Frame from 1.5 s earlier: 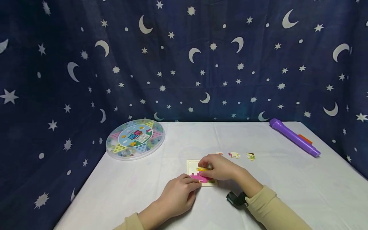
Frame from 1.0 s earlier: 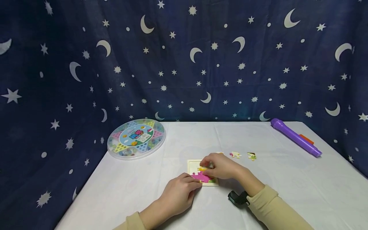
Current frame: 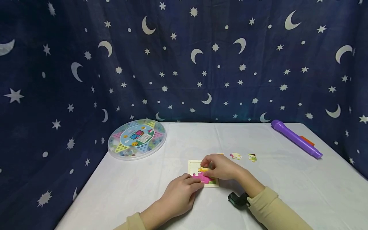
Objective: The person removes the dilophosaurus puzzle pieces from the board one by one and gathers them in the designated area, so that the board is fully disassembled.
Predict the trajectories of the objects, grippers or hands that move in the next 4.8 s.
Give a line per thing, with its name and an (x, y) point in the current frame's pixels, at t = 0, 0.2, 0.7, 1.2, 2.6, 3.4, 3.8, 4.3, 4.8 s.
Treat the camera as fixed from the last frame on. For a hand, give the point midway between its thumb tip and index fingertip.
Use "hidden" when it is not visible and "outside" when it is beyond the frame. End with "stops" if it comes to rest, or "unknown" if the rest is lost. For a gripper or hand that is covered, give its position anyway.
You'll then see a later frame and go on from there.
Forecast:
pink and yellow puzzle piece: (204, 172) (203, 172) (204, 172) (203, 171) (203, 171) (220, 171) (230, 166) (238, 169) (239, 169)
right hand: (204, 172) (205, 172) (204, 171) (205, 171) (204, 169) (220, 166) (231, 162) (239, 166) (239, 164)

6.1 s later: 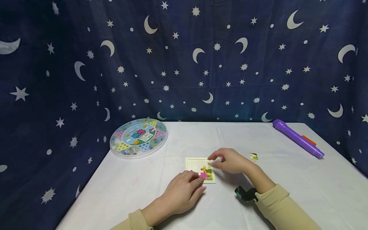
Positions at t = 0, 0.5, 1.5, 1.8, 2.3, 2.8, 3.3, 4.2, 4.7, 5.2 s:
yellow and green puzzle piece: (207, 170) (207, 170) (207, 170) (207, 169) (206, 169) (207, 169) (208, 168) (217, 161) (245, 163) (254, 165)
right hand: (211, 164) (208, 168) (208, 171) (208, 171) (208, 170) (209, 171) (209, 169) (219, 161) (245, 162) (256, 165)

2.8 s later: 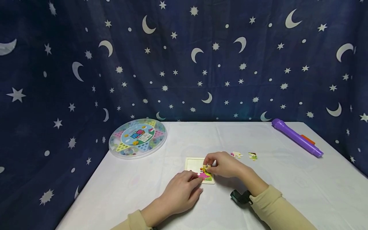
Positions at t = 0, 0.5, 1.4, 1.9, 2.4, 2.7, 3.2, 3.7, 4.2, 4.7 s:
yellow and green puzzle piece: (206, 169) (207, 168) (216, 160) (244, 163) (253, 165) stops
left hand: (204, 186) (204, 186) (205, 186) (203, 184) (203, 183) (203, 184) (204, 185) (199, 181) (190, 176) (189, 174)
right hand: (208, 170) (209, 169) (218, 161) (245, 161) (256, 165) (257, 163) (231, 157) (205, 173) (204, 176) (196, 174)

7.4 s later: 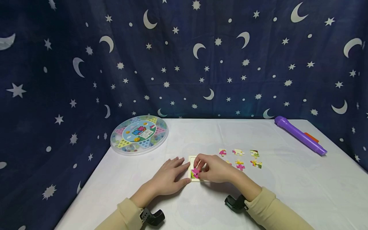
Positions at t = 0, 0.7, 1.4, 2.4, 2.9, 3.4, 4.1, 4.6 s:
pink and green corner puzzle piece: (195, 173) (198, 170) (223, 169) (228, 179) stops
right hand: (198, 173) (200, 170) (223, 168) (231, 176) (231, 176) (219, 169) (206, 167) (203, 174)

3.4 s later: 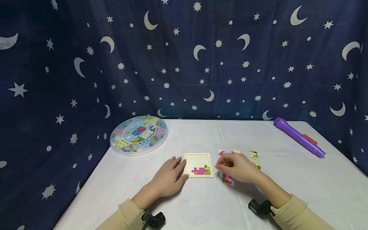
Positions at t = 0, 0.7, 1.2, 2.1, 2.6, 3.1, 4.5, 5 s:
mostly pink puzzle piece: (198, 171) (198, 171) (198, 171) (201, 177) (201, 178) (201, 177) (202, 177) (208, 172)
right hand: (219, 170) (206, 168) (203, 174) (204, 179) (204, 179) (205, 179) (205, 178) (212, 172)

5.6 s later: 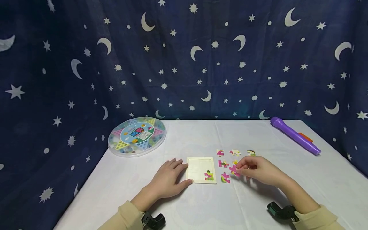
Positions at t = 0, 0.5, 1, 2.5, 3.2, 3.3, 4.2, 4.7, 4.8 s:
mostly pink puzzle piece: (236, 171) (242, 179) (243, 179) hidden hidden hidden hidden hidden hidden
right hand: (238, 172) (245, 178) (241, 175) (208, 175) (211, 177) (211, 177) (210, 176) stops

